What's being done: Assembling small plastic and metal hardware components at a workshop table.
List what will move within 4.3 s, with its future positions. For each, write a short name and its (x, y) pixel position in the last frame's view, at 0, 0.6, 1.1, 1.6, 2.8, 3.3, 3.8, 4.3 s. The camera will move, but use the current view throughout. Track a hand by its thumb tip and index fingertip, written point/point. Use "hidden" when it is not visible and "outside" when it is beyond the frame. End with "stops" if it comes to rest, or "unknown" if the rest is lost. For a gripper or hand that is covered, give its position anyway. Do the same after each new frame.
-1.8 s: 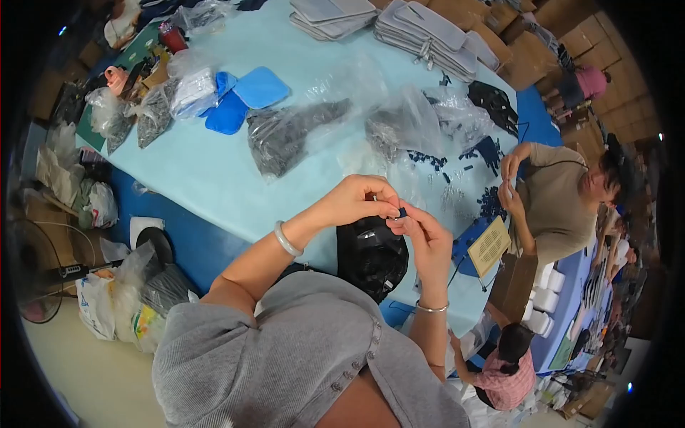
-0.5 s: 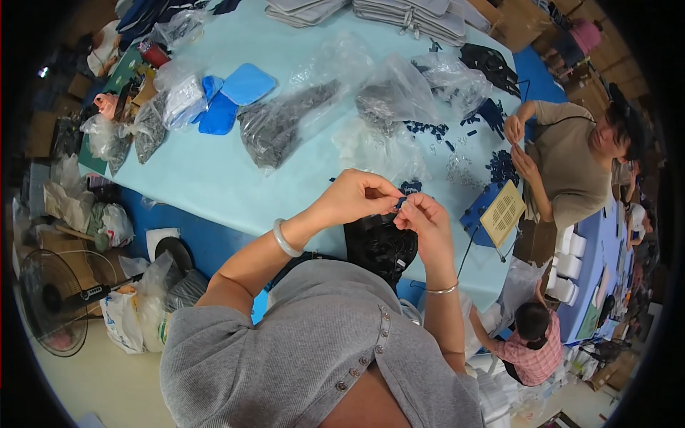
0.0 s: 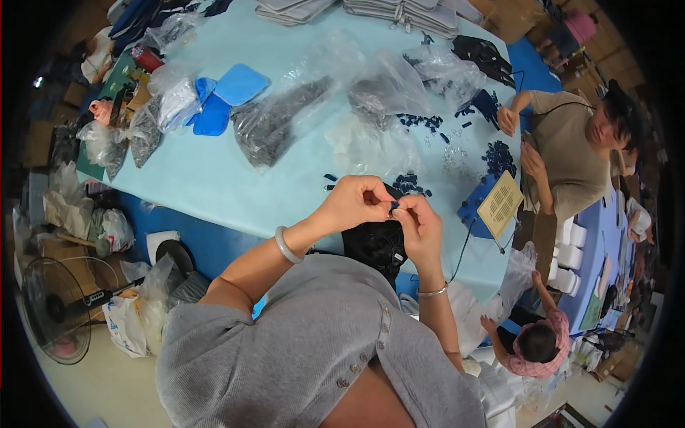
navy webbing loop with metal ring: (394, 205) (407, 193) (402, 198) (403, 195) (403, 204) (401, 208) (406, 202) (412, 205)
left hand: (388, 206)/(386, 207) (397, 196)/(395, 193) (396, 199)/(390, 196) (392, 200)/(391, 196) (393, 205)/(393, 201) (392, 213)/(391, 208) (399, 206)/(399, 203) (404, 212)/(402, 207)
right hand: (399, 207)/(400, 209) (410, 199)/(411, 197) (405, 200)/(407, 204) (405, 204)/(407, 203) (405, 208)/(406, 203) (400, 211)/(404, 211) (408, 204)/(409, 204) (416, 209)/(420, 206)

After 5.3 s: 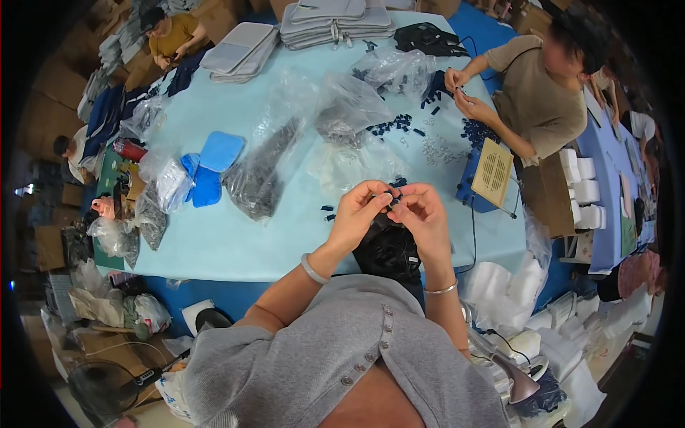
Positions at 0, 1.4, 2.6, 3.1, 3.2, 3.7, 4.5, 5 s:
navy webbing loop with metal ring: (394, 195) (399, 210) (395, 212) (403, 215) (403, 216) (407, 215) (441, 213) (443, 208)
left hand: (387, 195)/(389, 193) (390, 208)/(397, 206) (392, 206)/(397, 201) (393, 218)/(395, 216) (390, 221)/(393, 214) (399, 217)/(399, 211) (435, 216)/(437, 209) (435, 204)/(438, 201)
right hand: (398, 205)/(404, 191) (413, 206)/(407, 201) (406, 213)/(402, 205) (405, 221)/(403, 215) (404, 221)/(403, 215) (409, 222)/(407, 217) (447, 214)/(456, 213) (446, 214)/(446, 211)

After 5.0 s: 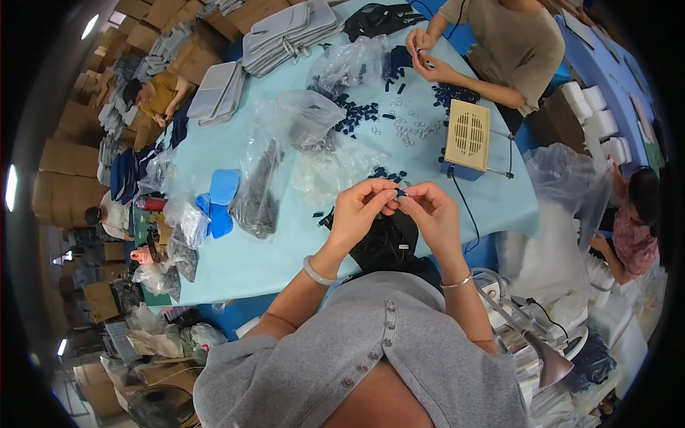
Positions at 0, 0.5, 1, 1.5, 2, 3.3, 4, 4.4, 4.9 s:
navy webbing loop with metal ring: (400, 193) (407, 193) (428, 188) (518, 176) (519, 169) (519, 170) (479, 168) (442, 163) (424, 170)
left hand: (390, 191)/(394, 187) (398, 190)/(400, 190) (418, 188)/(417, 188) (424, 199)/(428, 196) (409, 204)/(413, 203) unknown
right hand: (404, 198)/(405, 194) (408, 198)/(411, 192) (427, 192)/(428, 191) (519, 178)/(521, 178) (519, 170)/(522, 169) (520, 173)/(522, 166) (482, 169)/(478, 166) (447, 166)/(446, 166) (430, 173)/(427, 174)

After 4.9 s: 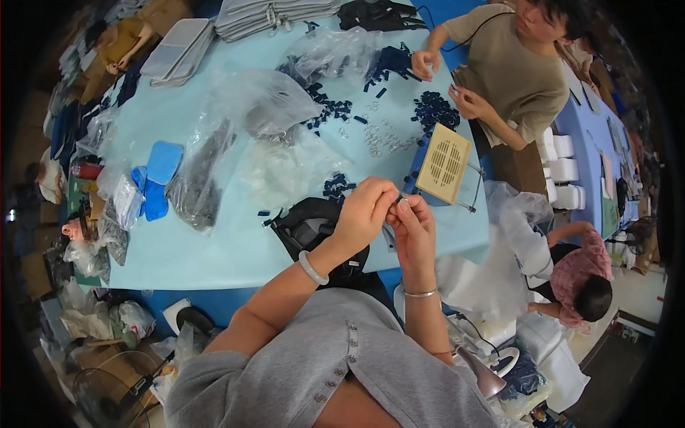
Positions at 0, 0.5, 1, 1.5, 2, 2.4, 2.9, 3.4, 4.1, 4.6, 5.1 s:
navy webbing loop with metal ring: (399, 199) (364, 204) (345, 189) hidden hidden hidden hidden hidden hidden hidden hidden
navy webbing strip: hidden hidden hidden (340, 118) (337, 135) (339, 165) (344, 169) (343, 179) (344, 188) stops
small silver metal ring: hidden hidden hidden hidden (333, 136) (338, 170) hidden hidden hidden hidden hidden
left hand: (393, 192)/(390, 191) (360, 196)/(360, 195) (315, 211)/(319, 205) (302, 224)/(307, 222) (301, 184)/(305, 178) (329, 169)/(333, 162) (335, 177)/(339, 167) (336, 183)/(334, 178) (337, 188)/(334, 185) (333, 189)/(334, 175) (334, 195)/(333, 188)
right hand: (405, 203)/(401, 202) (371, 203)/(372, 202) (348, 192)/(352, 186) (341, 118)/(340, 114) (342, 133)/(336, 132) (346, 161)/(341, 154) (350, 178)/(351, 161) (348, 182)/(354, 173) (348, 185)/(348, 183) (345, 189)/(347, 183) (345, 191)/(349, 189)

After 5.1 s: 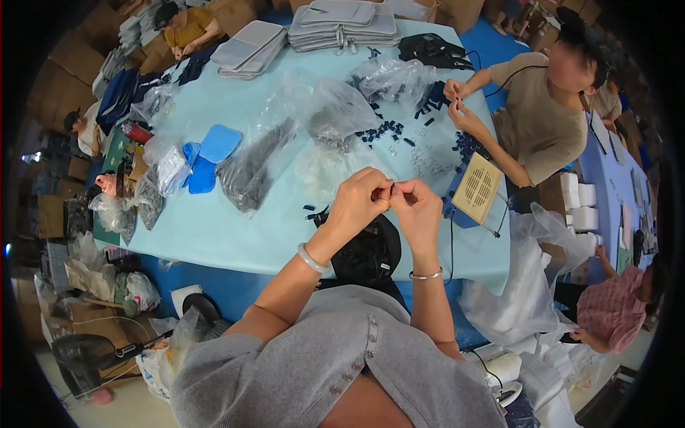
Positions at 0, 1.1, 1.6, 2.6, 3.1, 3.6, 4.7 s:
navy webbing strip: (393, 186) (391, 180) (381, 182) (385, 182) (386, 184) (386, 184) (392, 170)
left hand: (385, 191)/(386, 185) (382, 184)/(383, 178) (376, 179)/(380, 176) (376, 188)/(383, 177) (379, 190)/(381, 182) (379, 188)/(381, 182) (374, 171)/(376, 165)
right hand: (394, 189)/(398, 189) (395, 187)/(399, 185) (387, 188)/(388, 185) (392, 186)/(395, 180) (388, 190)/(391, 188) (388, 190)/(387, 188) (404, 175)/(403, 172)

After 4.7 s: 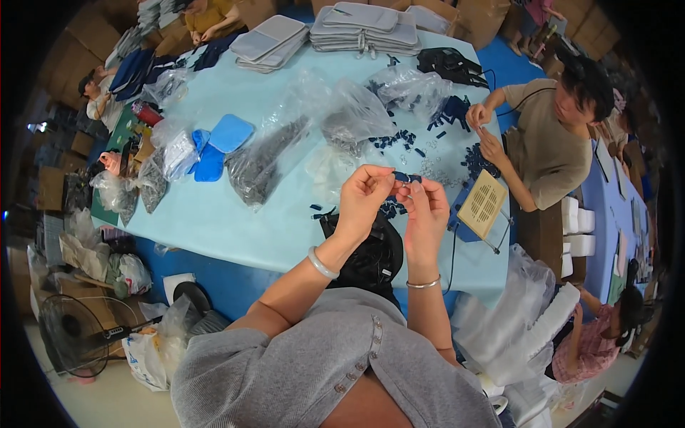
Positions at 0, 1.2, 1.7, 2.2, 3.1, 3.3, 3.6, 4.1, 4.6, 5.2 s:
navy webbing strip: (407, 178) (420, 180) (422, 196) (413, 194) (406, 194) (402, 194) (400, 190) (398, 191) (400, 190) (405, 192)
small silver metal ring: (394, 175) (391, 168) (389, 179) (395, 184) (402, 195) (400, 196) (400, 192) (399, 195) stops
left hand: (390, 177)/(392, 171) (386, 175)/(389, 163) (381, 179)/(386, 173) (387, 185)/(390, 179) (392, 196)/(396, 188) (393, 197)/(397, 183) (395, 195)/(398, 188) (394, 188)/(396, 181) (394, 191)/(398, 184) (398, 196)/(403, 189)
right hand: (419, 184)/(418, 181) (428, 184)/(430, 180) (427, 191)/(433, 193) (420, 198)/(416, 186) (405, 200)/(407, 190) (406, 199)/(407, 192) (404, 198)/(406, 190) (405, 198)/(406, 189) (405, 202)/(406, 193) (409, 195)/(416, 192)

